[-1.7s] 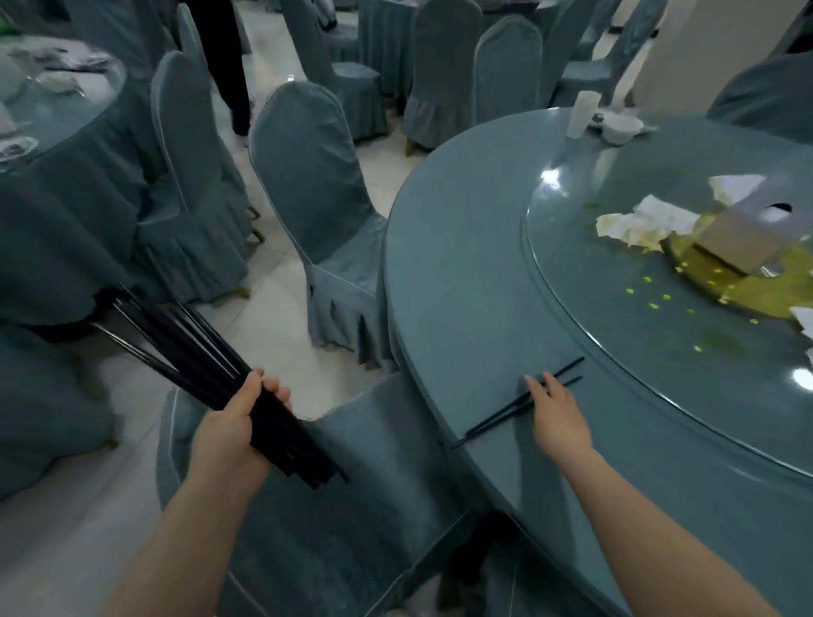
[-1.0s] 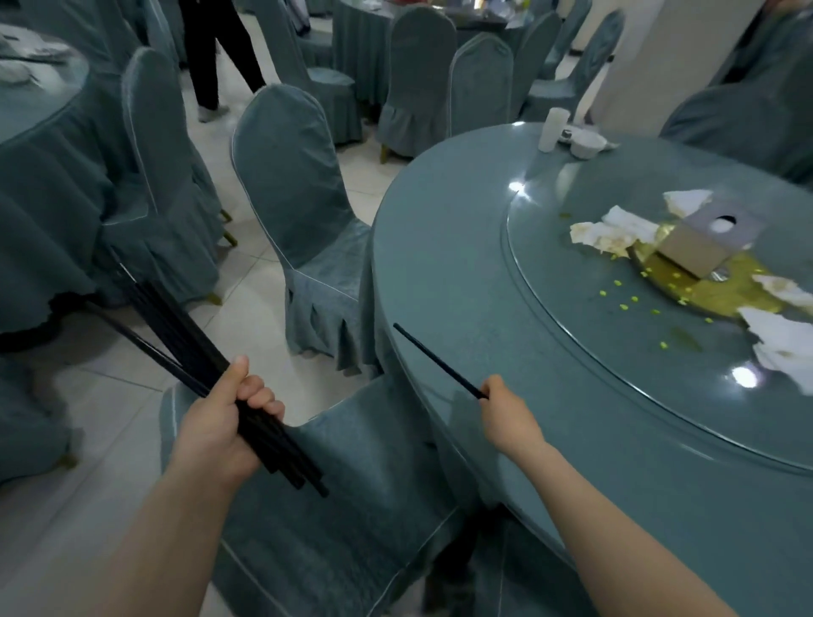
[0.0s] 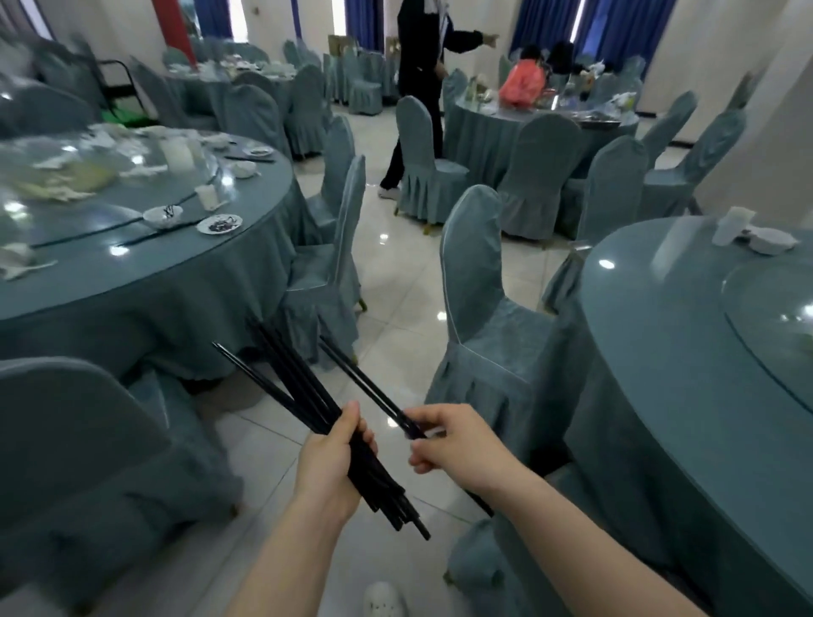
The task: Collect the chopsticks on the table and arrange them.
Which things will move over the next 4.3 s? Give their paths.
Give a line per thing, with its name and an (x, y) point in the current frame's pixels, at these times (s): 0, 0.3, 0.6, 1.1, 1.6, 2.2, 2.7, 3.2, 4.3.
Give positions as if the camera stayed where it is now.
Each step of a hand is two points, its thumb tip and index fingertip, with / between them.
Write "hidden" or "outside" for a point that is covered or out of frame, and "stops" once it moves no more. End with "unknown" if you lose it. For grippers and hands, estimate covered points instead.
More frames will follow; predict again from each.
bundle of black chopsticks: (324, 420) (309, 335) (333, 265) (389, 178) (471, 160) (549, 176) (559, 178) (600, 189) (687, 253)
pair of black chopsticks: (406, 424) (362, 341) (368, 273) hidden hidden hidden hidden hidden hidden
left hand: (359, 401)/(362, 416) (334, 314)/(334, 324) (354, 256)/(355, 259) (397, 166)/(402, 164) (483, 152)/(483, 149) (545, 170)/(547, 170) (559, 147)/(564, 154) (613, 147)/(614, 155) (664, 186)/(668, 187)
right hand: (419, 445)/(393, 418) (366, 347)/(345, 341) (376, 281)/(360, 282) (427, 198)/(416, 199) (493, 168)/(478, 169) (520, 183)/(528, 184) (547, 184)/(549, 185) (602, 193)/(604, 190) (675, 235)/(685, 241)

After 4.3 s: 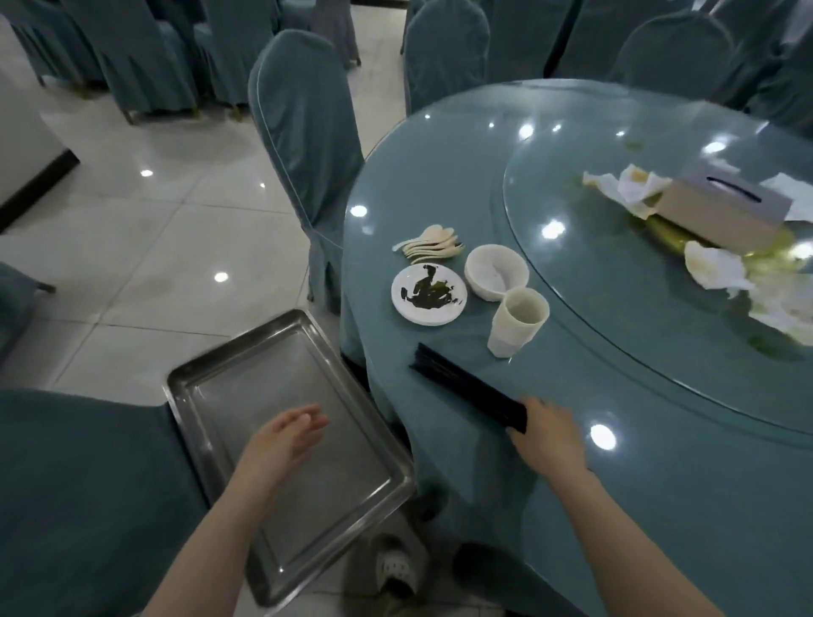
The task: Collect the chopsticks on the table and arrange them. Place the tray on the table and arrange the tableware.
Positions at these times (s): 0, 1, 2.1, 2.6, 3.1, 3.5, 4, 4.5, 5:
steel tray: (290, 452) (290, 452) (287, 431) (278, 439) (251, 507) (212, 588) outside (624, 555) outside
left hand: (305, 415)/(321, 410) (202, 522)/(220, 511) (190, 587)/(206, 577) (167, 596)/(178, 595) outside outside outside outside (604, 581)/(674, 535)
right hand: (509, 426)/(518, 409) (398, 480)/(395, 460) (324, 528)/(324, 542) (327, 529)/(316, 537) (325, 573)/(325, 582) outside/(408, 611) outside outside outside

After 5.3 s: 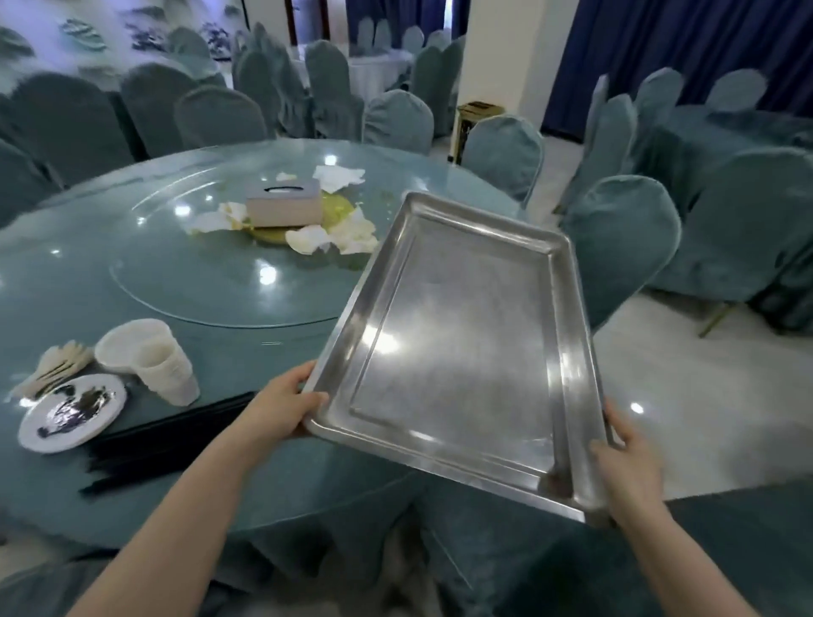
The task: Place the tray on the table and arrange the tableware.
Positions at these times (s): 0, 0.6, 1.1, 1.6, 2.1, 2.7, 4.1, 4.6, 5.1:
bundle of black chopsticks: (171, 443) (171, 443) (171, 443) (171, 443) (171, 443) (171, 443) (189, 472) (196, 437) (316, 347)
steel tray: (467, 343) (510, 351) (490, 345) (463, 359) (440, 368) (452, 376) stops
left hand: (321, 400)/(341, 365) (391, 362)/(404, 347) (373, 370)/(383, 366) (332, 387)/(320, 380) (225, 393)/(238, 380) (121, 425)/(135, 410) (166, 485)/(171, 468) (178, 455)/(173, 445) (272, 386)/(284, 359)
right hand: (594, 442)/(605, 397) (613, 447)/(623, 416) (582, 414)/(594, 392) (539, 445)/(557, 424) (457, 485)/(491, 457) (280, 431)/(294, 394) (251, 469)/(241, 453) (263, 450)/(251, 442) (342, 364)/(329, 359)

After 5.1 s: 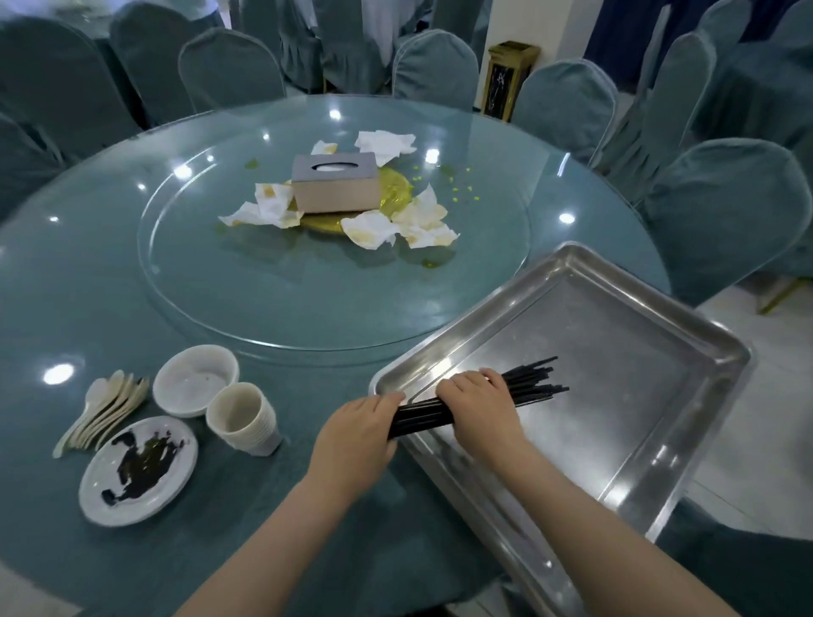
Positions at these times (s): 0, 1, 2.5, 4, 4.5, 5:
bundle of black chopsticks: (451, 407) (456, 368) stops
stack of white cups: (244, 419) (244, 419) (342, 394) (613, 290) (589, 273) (600, 274)
white bowl: (196, 380) (196, 380) (197, 379) (546, 296) (555, 289) (555, 289)
left hand: (388, 449)/(398, 412) (295, 394)/(295, 365) (179, 399)/(182, 411) (522, 299)/(526, 297) (530, 293)/(528, 296) (419, 307)/(424, 298)
right hand: (463, 413)/(446, 406) (453, 389)/(442, 350) (310, 418)/(334, 374) (600, 285)/(630, 276) (607, 267)/(602, 253) (487, 306)/(479, 293)

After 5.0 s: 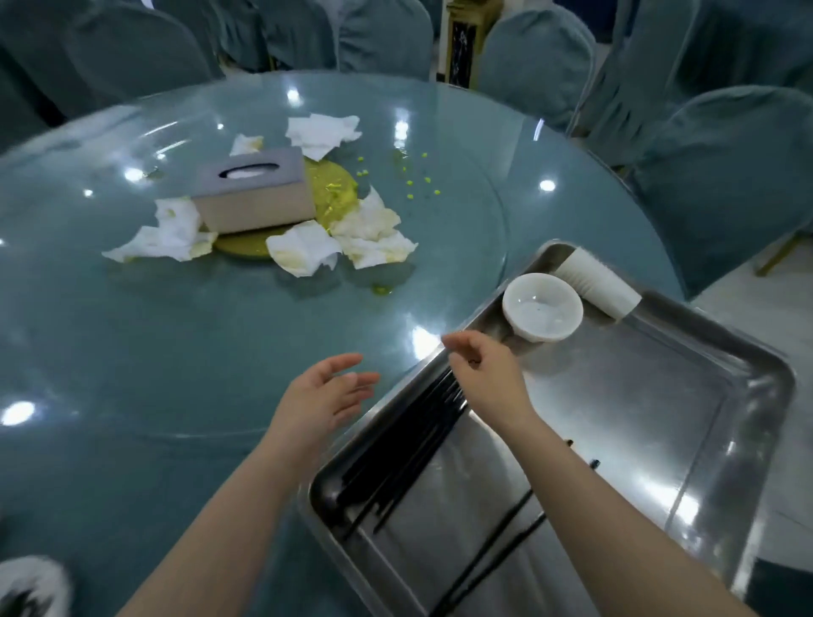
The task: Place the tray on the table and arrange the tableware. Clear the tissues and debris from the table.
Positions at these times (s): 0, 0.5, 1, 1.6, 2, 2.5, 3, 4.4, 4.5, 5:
small white plate with dark scraps: (28, 592) (28, 592) (59, 611) (173, 536) (204, 476) (496, 471) (583, 417) (582, 394) stops
stack of white spoons: outside outside outside outside (30, 497) (276, 456) (456, 461) (481, 489) stops
left hand: (355, 376)/(362, 359) outside outside outside outside (235, 488)/(265, 449) (432, 480)/(447, 448) (176, 373)/(171, 334) (181, 341)/(174, 306) (178, 276)/(176, 232)
right hand: (452, 355)/(439, 338) (162, 535)/(155, 516) (95, 606)/(96, 599) (196, 560)/(205, 547) (230, 514)/(238, 498) (526, 533)/(541, 518) (613, 453)/(613, 453) (334, 326)/(335, 314) (344, 294)/(348, 280) (375, 248)/(363, 234)

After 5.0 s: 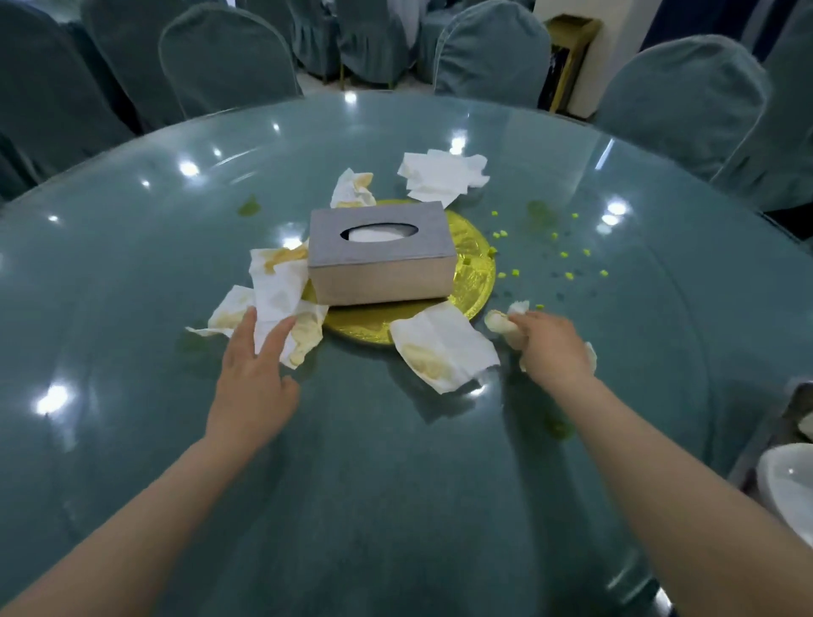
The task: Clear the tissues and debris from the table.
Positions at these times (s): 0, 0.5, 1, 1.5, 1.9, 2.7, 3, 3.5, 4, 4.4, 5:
orange-stained white tissues: (264, 309) (259, 318) (285, 423) outside outside outside stops
yellow-stained crumpled tissue: (536, 333) (475, 385) (440, 461) (600, 591) outside outside outside outside outside hidden hidden
crumpled white tissue: (442, 346) (419, 356) (388, 453) outside outside hidden hidden hidden hidden hidden hidden
round glass turntable: (381, 343) (381, 343) (381, 343) (381, 343) (381, 343) (381, 343) (381, 343) (390, 361) (391, 369) (393, 375) (396, 352)
left hand: (283, 377)/(287, 316) (309, 325)/(295, 298) (254, 458)/(293, 428) outside outside outside outside outside/(174, 573) outside/(268, 576) outside/(191, 555) (249, 511)/(232, 453)
right hand: (531, 351)/(509, 324) (420, 390)/(416, 347) (438, 493)/(389, 439) outside outside outside outside outside/(434, 608) outside/(412, 598) outside/(451, 560) (448, 509)/(456, 450)

